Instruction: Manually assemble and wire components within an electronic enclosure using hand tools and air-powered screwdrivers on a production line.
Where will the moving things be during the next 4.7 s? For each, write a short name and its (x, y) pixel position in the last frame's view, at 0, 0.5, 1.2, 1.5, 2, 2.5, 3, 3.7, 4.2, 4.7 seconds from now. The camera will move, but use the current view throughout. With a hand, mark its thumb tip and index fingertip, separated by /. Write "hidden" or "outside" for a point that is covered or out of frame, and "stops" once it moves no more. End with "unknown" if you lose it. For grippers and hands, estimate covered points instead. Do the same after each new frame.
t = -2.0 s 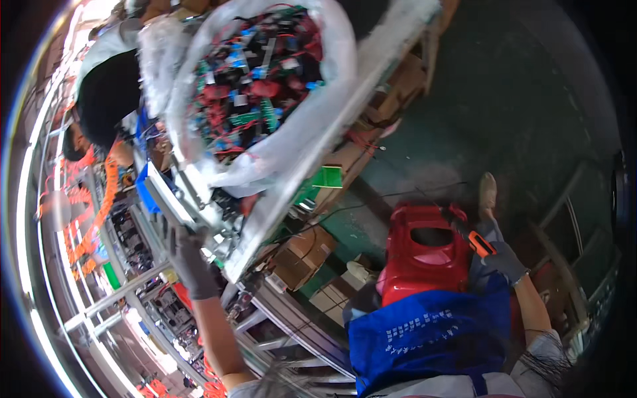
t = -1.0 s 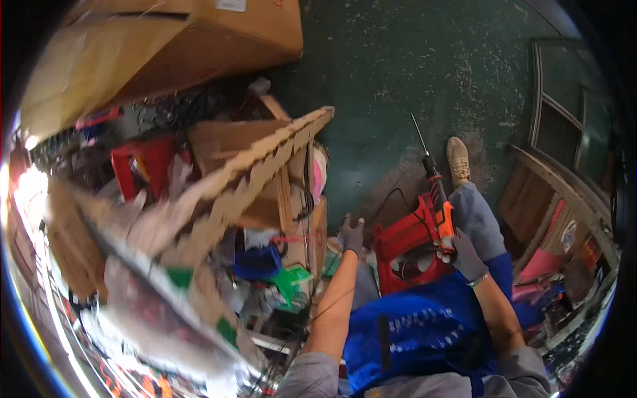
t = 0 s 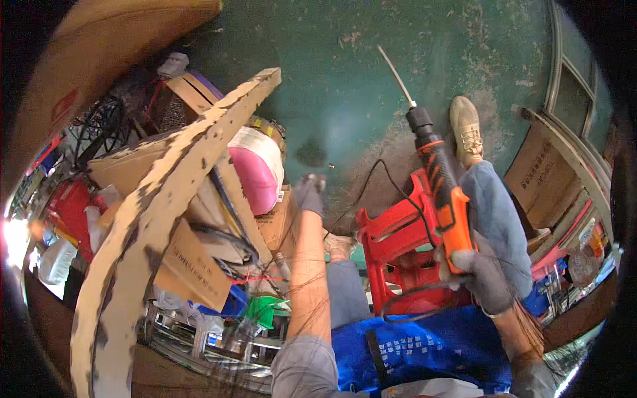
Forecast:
orange and black electric screwdriver: (441, 184) (446, 173) outside outside outside outside outside stops
small shiny metal fitting: hidden (366, 314) outside outside outside outside outside (312, 396) hidden hidden
left hand: (312, 174)/(311, 172) (375, 317)/(369, 303) outside outside outside outside outside outside (377, 393)/(372, 387) (372, 396)/(373, 387)
right hand: (457, 251)/(449, 241) (452, 234)/(446, 223) outside outside outside outside outside outside/(308, 396) (289, 329)/(291, 331) (268, 276)/(266, 274)

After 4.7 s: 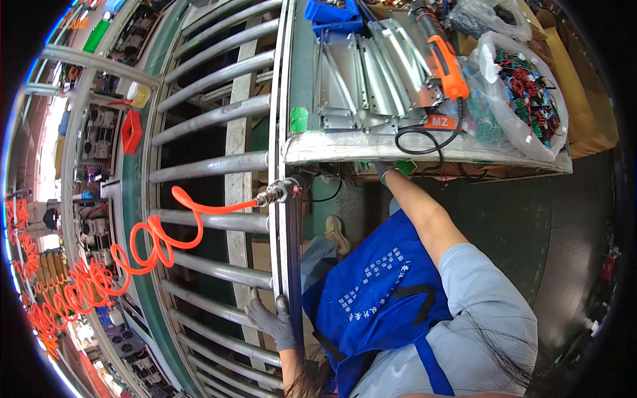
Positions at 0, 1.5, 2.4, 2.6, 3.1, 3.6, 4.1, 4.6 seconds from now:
orange and black electric screwdriver: (443, 58) (440, 44) (402, 29) (422, 18) (426, 53) stops
left hand: (284, 298)/(255, 293) (276, 293)/(263, 283) (277, 293)/(264, 282) (278, 295)/(264, 284) (274, 296)/(258, 286) (277, 291)/(262, 282) stops
right hand: (372, 150)/(371, 148) (431, 56)/(450, 41) (393, 27)/(401, 35) (415, 15)/(420, 21) (362, 66)/(362, 36) (322, 39)/(323, 20) (336, 37)/(333, 19) (312, 71)/(312, 48)

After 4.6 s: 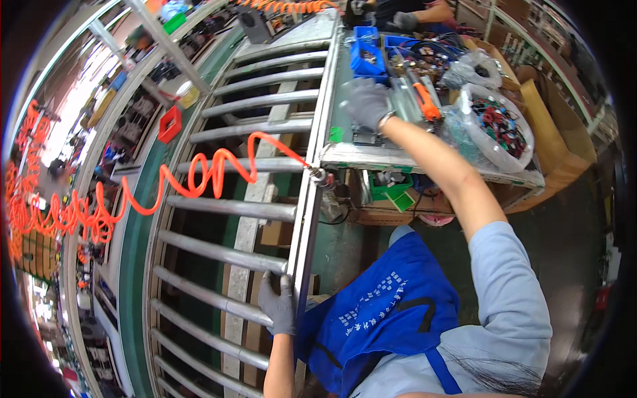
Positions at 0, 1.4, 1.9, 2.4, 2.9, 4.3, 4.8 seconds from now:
left hand: (285, 277)/(270, 274) (272, 278)/(268, 272) (277, 277)/(273, 272) (274, 281)/(273, 275) (266, 285)/(264, 279) (269, 323)/(267, 310) (282, 323)/(280, 310)
right hand: (347, 105)/(349, 90) (488, 109)/(498, 107) (529, 68)/(528, 60) (469, 113)/(467, 105) (478, 123)/(480, 118) (517, 57)/(516, 56) (498, 85)/(498, 86)

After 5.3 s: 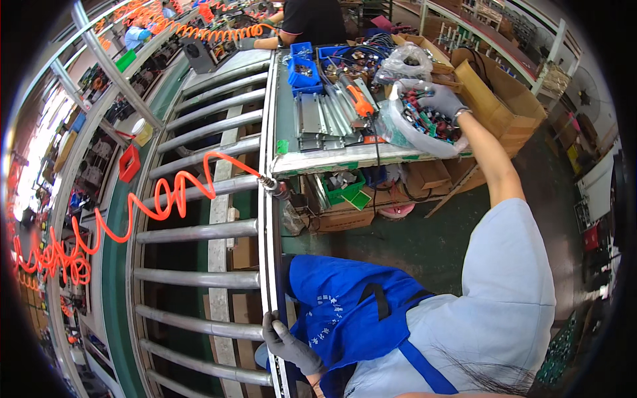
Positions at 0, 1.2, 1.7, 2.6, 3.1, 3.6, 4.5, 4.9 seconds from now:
left hand: (273, 324)/(269, 314) (264, 331)/(261, 321) (264, 337)/(261, 327) (265, 339)/(261, 328) (264, 335)/(261, 324) (268, 336)/(265, 325) (289, 350)/(276, 349) outside
right hand: (419, 100)/(423, 94) (438, 49)/(437, 49) (436, 131)/(422, 111) (428, 63)/(430, 64) (439, 74)/(442, 70) (436, 73)/(424, 55) (259, 232)/(234, 226) (250, 384)/(231, 392)

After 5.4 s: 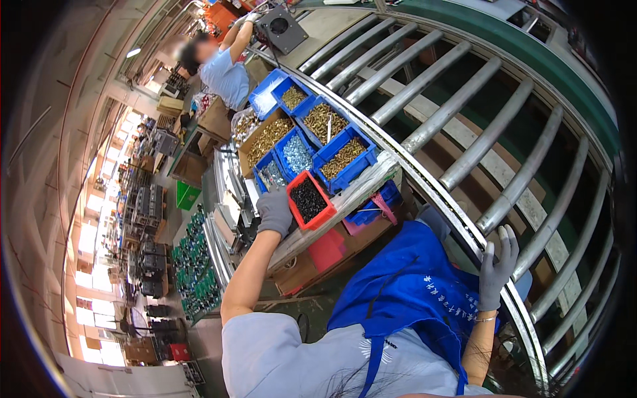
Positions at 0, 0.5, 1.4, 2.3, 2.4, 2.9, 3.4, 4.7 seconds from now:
silver open-end wrench: hidden hidden hidden (346, 186) (415, 232) (438, 246) (398, 237) hidden
left hand: (282, 200)/(282, 195) (276, 191)/(273, 190) (284, 201)/(280, 190) (304, 200)/(310, 184) (368, 224)/(382, 217) (375, 215)/(373, 189) (370, 199)/(369, 188) (379, 205)/(373, 192)
right hand: (495, 246)/(504, 228) (493, 246)/(503, 229) (492, 245)/(500, 235) (490, 252)/(500, 231) (496, 262)/(478, 234) (461, 267)/(453, 259) (408, 247)/(402, 243) (385, 228)/(382, 221)

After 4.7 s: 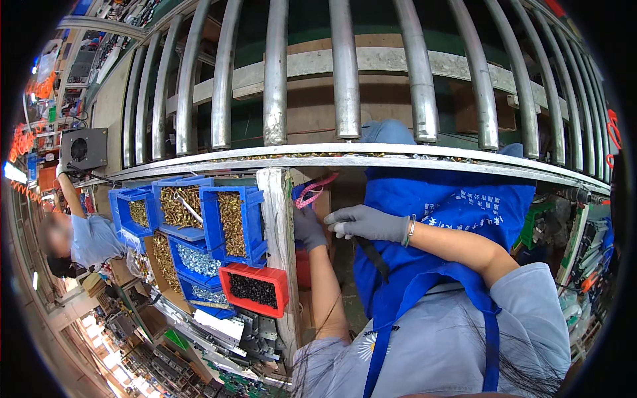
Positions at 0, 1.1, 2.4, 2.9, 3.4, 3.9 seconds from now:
open electronic enclosure with green circuit board: hidden (589, 83) (589, 83) outside outside outside
grey pallet plate: hidden (563, 123) (459, 91) (439, 101) stops
left hand: (305, 202)/(288, 197) (278, 215)/(284, 199) (403, 98)/(386, 72) outside (327, 20)/(317, 7) (306, 85)/(288, 72)
right hand: (337, 228)/(326, 221) (386, 207)/(372, 201) (574, 132)/(581, 117) unknown

